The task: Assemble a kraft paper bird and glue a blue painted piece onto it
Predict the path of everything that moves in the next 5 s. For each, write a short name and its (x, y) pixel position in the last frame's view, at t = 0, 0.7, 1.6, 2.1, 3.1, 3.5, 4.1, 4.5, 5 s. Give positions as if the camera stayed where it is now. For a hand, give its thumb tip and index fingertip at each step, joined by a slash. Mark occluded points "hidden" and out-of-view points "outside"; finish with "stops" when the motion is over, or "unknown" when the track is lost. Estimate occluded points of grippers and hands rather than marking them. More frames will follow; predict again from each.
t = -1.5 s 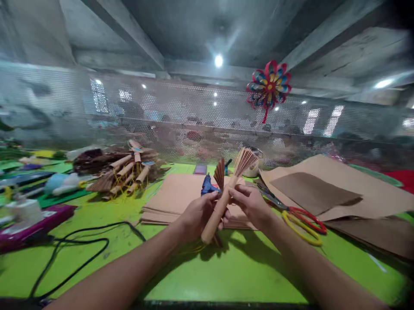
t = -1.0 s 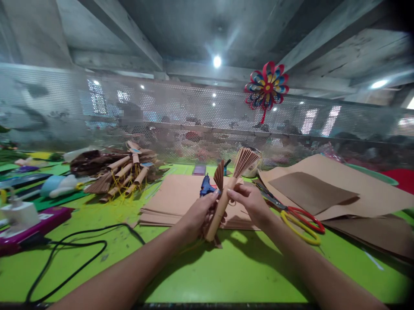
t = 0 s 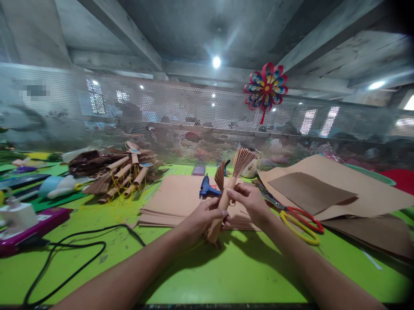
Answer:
kraft paper bird body with fan tail: (224, 200) (222, 199) (220, 199) (214, 194) stops
pleated brown paper wing: (220, 177) (217, 180) (217, 179) (222, 180) (232, 183) stops
left hand: (231, 214)/(231, 205) (234, 209)/(226, 222) (229, 205)/(224, 211) (223, 203)/(216, 203) stops
right hand: (227, 191)/(229, 198) (224, 195)/(221, 199) (225, 192)/(224, 200) (227, 192)/(230, 193) (231, 186)/(234, 197) (231, 185)/(235, 198) (250, 177)/(236, 191) (239, 181)/(236, 195) (231, 185)/(231, 189)

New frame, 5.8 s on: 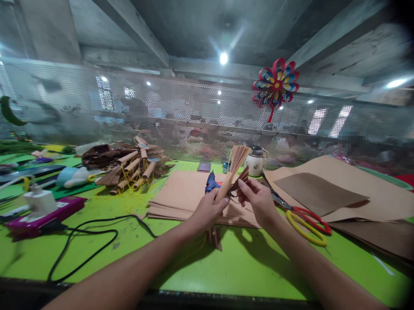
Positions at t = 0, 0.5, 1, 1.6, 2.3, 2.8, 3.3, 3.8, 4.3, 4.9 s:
pleated brown paper wing: (241, 178) (244, 179) (244, 180) (254, 180) (238, 212) stops
pleated brown paper wing: hidden hidden hidden hidden hidden (265, 182) (258, 188) (250, 179) (244, 184) (239, 185)
left hand: (231, 199)/(226, 201) (232, 201)/(228, 203) (229, 196)/(227, 200) (225, 195)/(224, 201) (225, 195)/(224, 196) (223, 189)/(224, 195) (226, 190)/(226, 201) (228, 199)/(226, 200) (226, 208)/(227, 199) (232, 201)/(226, 192)
right hand: (238, 182)/(238, 187) (239, 182)/(238, 186) (238, 183)/(239, 190) (251, 175)/(255, 183) (250, 190)/(251, 192) (255, 184)/(258, 183) (249, 191)/(239, 182) (236, 187)/(237, 195) (234, 192)/(233, 196) (228, 197)/(231, 197)

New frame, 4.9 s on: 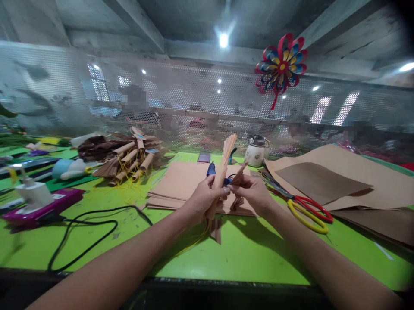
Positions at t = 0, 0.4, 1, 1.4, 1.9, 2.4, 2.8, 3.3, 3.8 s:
kraft paper bird body with fan tail: (219, 181) (218, 181) (220, 184) (225, 185) stops
pleated brown paper wing: (239, 175) (227, 172) (239, 175) (244, 171) stops
left hand: (232, 191)/(226, 182) (229, 196)/(226, 185) (229, 194)/(227, 186) (229, 197)/(231, 195) (233, 196)/(234, 192) (230, 198)/(232, 194) (233, 198)/(234, 197) (230, 199)/(232, 197) (231, 197)/(232, 200)
right hand: (228, 187)/(230, 187) (226, 188)/(230, 186) (231, 183)/(233, 186) (236, 178)/(238, 182) (234, 180)/(235, 180) (240, 174)/(240, 175) (237, 175)/(240, 178) (236, 175)/(238, 178) (235, 177)/(237, 179)

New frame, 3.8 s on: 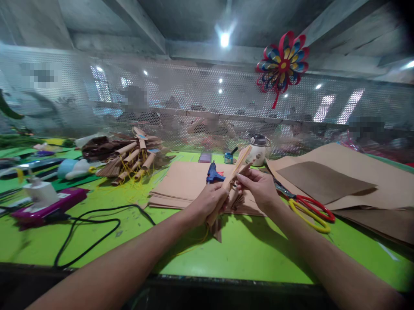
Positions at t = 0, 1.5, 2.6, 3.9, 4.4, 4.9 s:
pleated brown paper wing: (245, 171) (241, 172) (240, 174) (235, 174) (231, 167) (230, 164)
left hand: (231, 196)/(232, 199) (231, 194)/(232, 197) (232, 187)/(231, 193) (232, 183)/(229, 187) (225, 182)/(227, 186) (227, 181)/(227, 185)
right hand: (236, 176)/(237, 179) (233, 179)/(233, 182) (231, 181)/(234, 187) (235, 177)/(238, 183) stops

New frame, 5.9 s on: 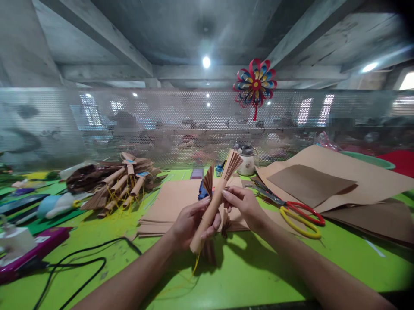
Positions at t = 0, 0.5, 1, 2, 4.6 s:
kraft paper bird body with fan tail: (213, 205) (217, 209) (219, 212) (219, 211) (199, 190)
blue hot glue gun: (203, 190) (203, 190) (203, 190) (203, 190) (212, 188)
left hand: (211, 199)/(220, 213) (214, 202)/(225, 211) (214, 204)/(227, 213) (218, 205)/(223, 204) (201, 190)/(204, 193)
right hand: (222, 193)/(223, 202) (222, 193)/(223, 201) (221, 194)/(223, 203) (222, 194)/(223, 200) (205, 185)/(206, 181)

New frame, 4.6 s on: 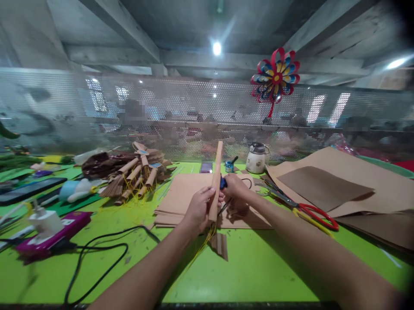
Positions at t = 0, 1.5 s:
blue hot glue gun: (223, 183) (247, 184)
right hand: (217, 180)/(218, 176) (247, 188)/(255, 207)

